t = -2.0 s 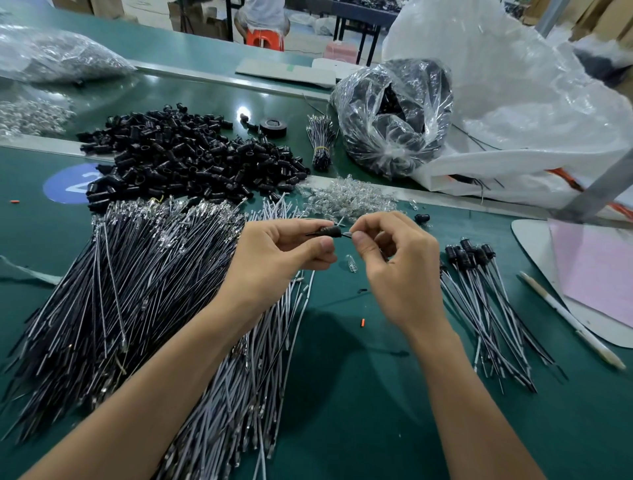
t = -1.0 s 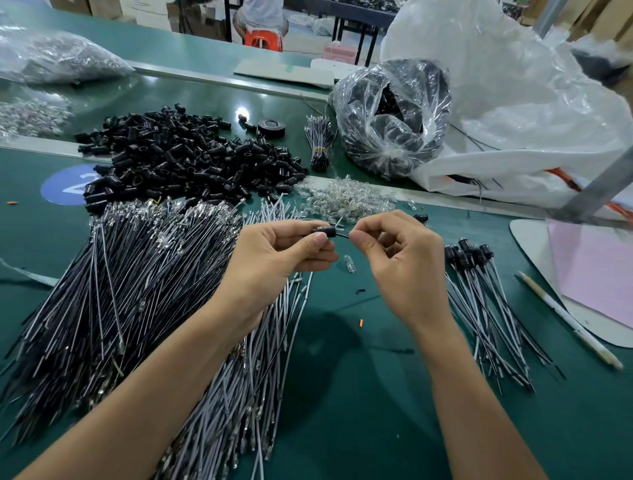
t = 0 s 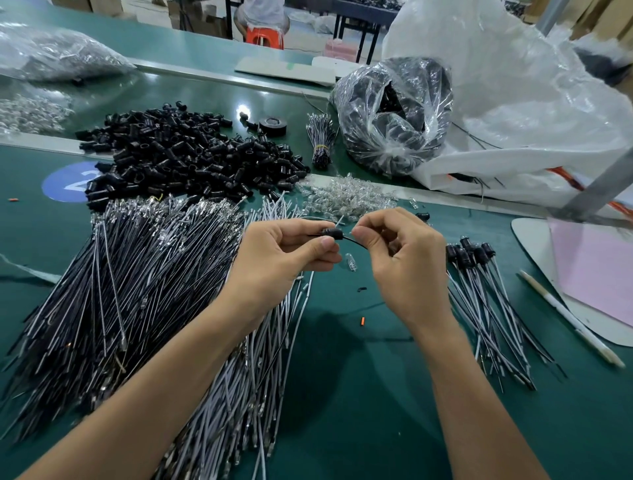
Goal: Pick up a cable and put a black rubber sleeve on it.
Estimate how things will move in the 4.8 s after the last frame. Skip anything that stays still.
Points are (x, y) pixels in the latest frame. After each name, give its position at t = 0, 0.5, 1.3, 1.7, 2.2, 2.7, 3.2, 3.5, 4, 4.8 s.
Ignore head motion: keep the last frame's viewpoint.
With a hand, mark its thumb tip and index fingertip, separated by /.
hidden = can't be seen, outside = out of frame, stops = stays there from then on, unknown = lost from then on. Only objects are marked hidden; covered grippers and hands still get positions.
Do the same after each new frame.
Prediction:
pair of black and grey cables: (353, 240) (351, 239) (364, 244) (363, 246) (365, 248) (362, 242) (350, 238) (350, 238) (379, 251) (379, 249)
right hand: (355, 227)/(355, 234) (352, 225)/(352, 230) (365, 220)/(366, 224) (355, 227)/(356, 222) (361, 221)/(360, 223) (364, 231)/(356, 219) (355, 233)/(351, 231) (353, 234)/(349, 231) (351, 237)/(349, 237) (350, 238)/(349, 239)

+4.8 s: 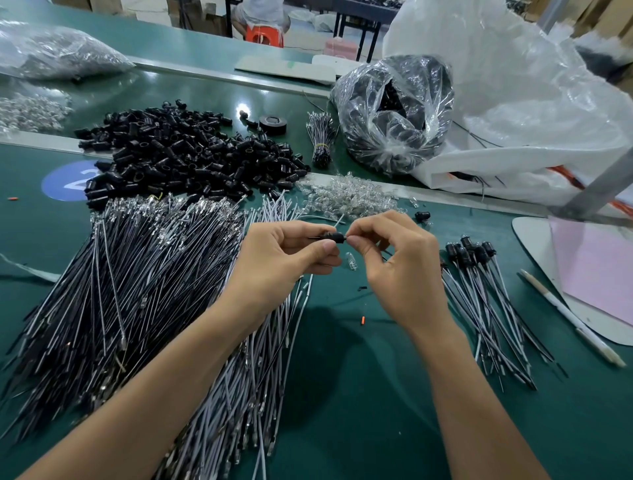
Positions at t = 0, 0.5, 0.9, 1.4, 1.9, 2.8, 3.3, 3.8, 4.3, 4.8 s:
black rubber sleeve: (334, 238) (335, 240) (338, 241) (342, 240) (393, 214) (455, 192) (450, 193) (497, 205) (343, 218) (328, 233)
pair of black and grey cables: (380, 247) (380, 247) (383, 252) (331, 240) (337, 205) (379, 213) (377, 210) (441, 221) (366, 284) (355, 281)
left hand: (334, 247)/(338, 233) (335, 248)/(339, 235) (333, 249)/(342, 235) (331, 237)/(330, 240) (280, 197)/(286, 203) (321, 255)/(333, 249) (343, 260)/(349, 262) (353, 284)/(348, 300) (334, 230)/(346, 215) (327, 224)/(329, 211)
right hand: (351, 236)/(350, 237) (348, 238)/(353, 230) (342, 246)/(345, 230) (340, 242)/(341, 236) (389, 220)/(393, 213) (459, 189)/(442, 183) (453, 190)/(448, 187) (498, 199)/(500, 197) (346, 223)/(345, 209) (322, 242)/(319, 237)

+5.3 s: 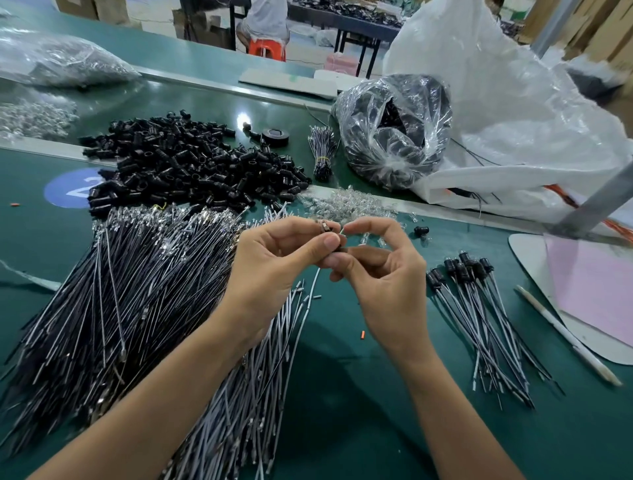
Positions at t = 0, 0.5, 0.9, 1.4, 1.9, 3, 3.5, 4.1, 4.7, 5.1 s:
black rubber sleeve: (331, 249) (329, 246) (325, 239) (326, 239) (325, 241) (329, 242) (329, 248) (331, 251) (335, 236) (333, 231)
pair of black and grey cables: (338, 238) (333, 237) (334, 253) (336, 253) (335, 254) (340, 255) (345, 285) (344, 266) (346, 261) (338, 260)
left hand: (334, 241)/(339, 233) (329, 233)/(330, 221) (304, 214)/(318, 202) (310, 219)/(315, 213) (314, 224)/(320, 218) (321, 230)/(327, 221) (326, 236)/(328, 222) (336, 245)/(330, 237) (341, 249)/(336, 219) (340, 248)/(343, 225)
right hand: (321, 253)/(344, 231) (325, 252)/(341, 231) (325, 251)/(339, 235) (325, 254)/(331, 241) (325, 255)/(330, 243) (330, 255)/(327, 257) (324, 260)/(320, 255) (326, 260)/(321, 249) (331, 248)/(330, 252) (326, 249)/(329, 258)

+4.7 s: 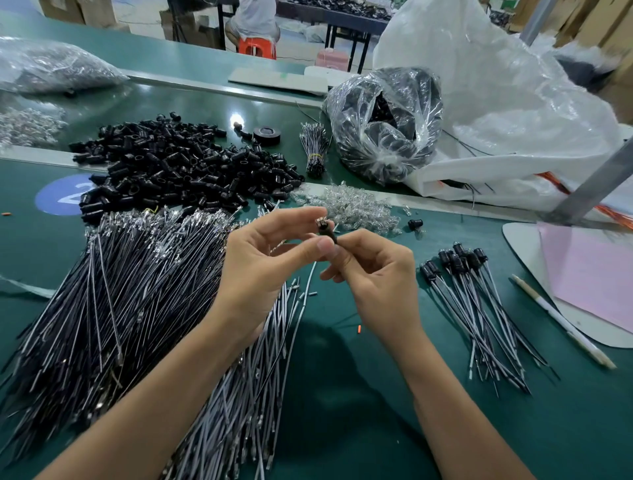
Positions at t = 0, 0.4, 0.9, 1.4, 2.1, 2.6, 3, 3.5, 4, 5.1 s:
black rubber sleeve: (326, 233) (323, 228) (310, 217) (308, 222) (326, 250) (331, 256) (331, 262) (335, 264) (374, 223) hidden
pair of black and grey cables: (338, 257) (330, 256) (315, 251) (283, 270) (298, 269) (298, 280) (294, 280) (300, 279) (328, 257) hidden
small clear bulb: hidden hidden hidden hidden (339, 244) (343, 254) (342, 261) (343, 263) (387, 214) hidden
left hand: (332, 246)/(327, 216) (331, 244)/(334, 222) (320, 229)/(322, 214) (309, 239)/(314, 225) (328, 264)/(327, 251) (329, 267)/(330, 256) (327, 271)/(332, 259) (333, 273)/(337, 261) (333, 259)/(340, 228) (236, 252)/(226, 245)
right hand: (323, 245)/(322, 249) (318, 246)/(321, 255) (304, 257)/(302, 261) (376, 234)/(395, 231) (342, 250)/(339, 237) (345, 257)/(337, 243) (343, 263)/(338, 249) (341, 267)/(336, 248) (381, 216)/(368, 215) (355, 240)/(351, 241)

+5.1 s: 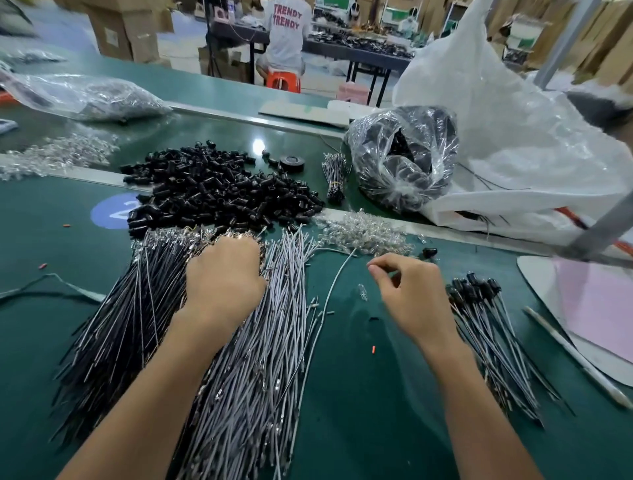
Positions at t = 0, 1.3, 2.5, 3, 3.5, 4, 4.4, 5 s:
thin black cable: hidden (325, 278) (367, 276) (357, 283) (374, 279) (377, 255) (375, 260) (384, 264)
thin grey cable: hidden hidden hidden hidden (306, 237) (367, 262) stops
left hand: (261, 270)/(253, 263) (330, 290)/(333, 283) (263, 276)/(260, 277) (287, 276)/(276, 285) (307, 182)/(311, 168) (370, 259)/(370, 255) (359, 252)/(360, 249) (354, 246)/(349, 240)
right hand: (370, 264)/(367, 265) (330, 267)/(324, 267) (382, 252)/(376, 257) (367, 257)/(365, 264) (371, 250)/(366, 247) (379, 251)/(371, 254) (373, 256)/(368, 261) (375, 258)/(371, 262)

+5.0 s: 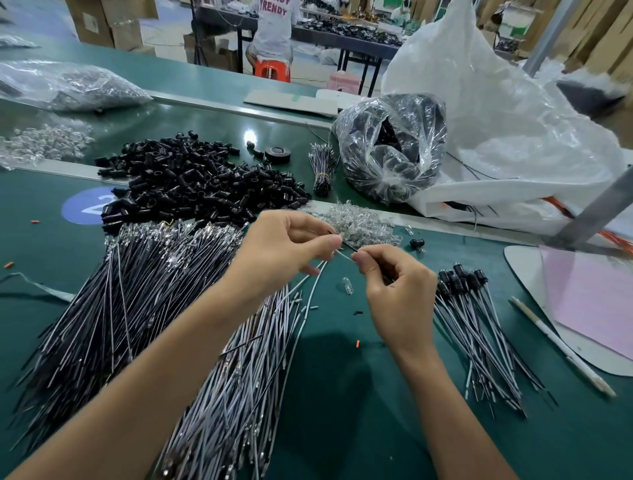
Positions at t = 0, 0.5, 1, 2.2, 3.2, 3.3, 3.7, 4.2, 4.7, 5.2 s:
thin black cable: (368, 257) (389, 260) (389, 258) (388, 260) (384, 261) (383, 261) (383, 263) (371, 272) (366, 270) (364, 264)
thin grey cable: (347, 257) (361, 254) (362, 252) (355, 258) (349, 257) (349, 257) (347, 258) (344, 270) (345, 275) (344, 260)
black rubber sleeve: hidden hidden (307, 214) (314, 250) (319, 254) (317, 254) (319, 255) (330, 268) (332, 272) (333, 258)
left hand: (337, 239)/(332, 233) (241, 210)/(260, 210) (301, 217)/(305, 213) (320, 263)/(322, 239) (322, 267)/(318, 248) (321, 267)/(316, 246) (322, 269)/(318, 248) (336, 280)/(331, 262) (340, 284)/(336, 263) (318, 260)/(318, 257)
right hand: (359, 251)/(354, 255) (372, 246)/(367, 248) (374, 244)/(368, 243) (368, 247)/(365, 243) (361, 252)/(356, 247) (359, 251)/(357, 244) (357, 250)/(357, 242) (343, 262)/(340, 256) (338, 262)/(339, 254) (344, 255)/(344, 246)

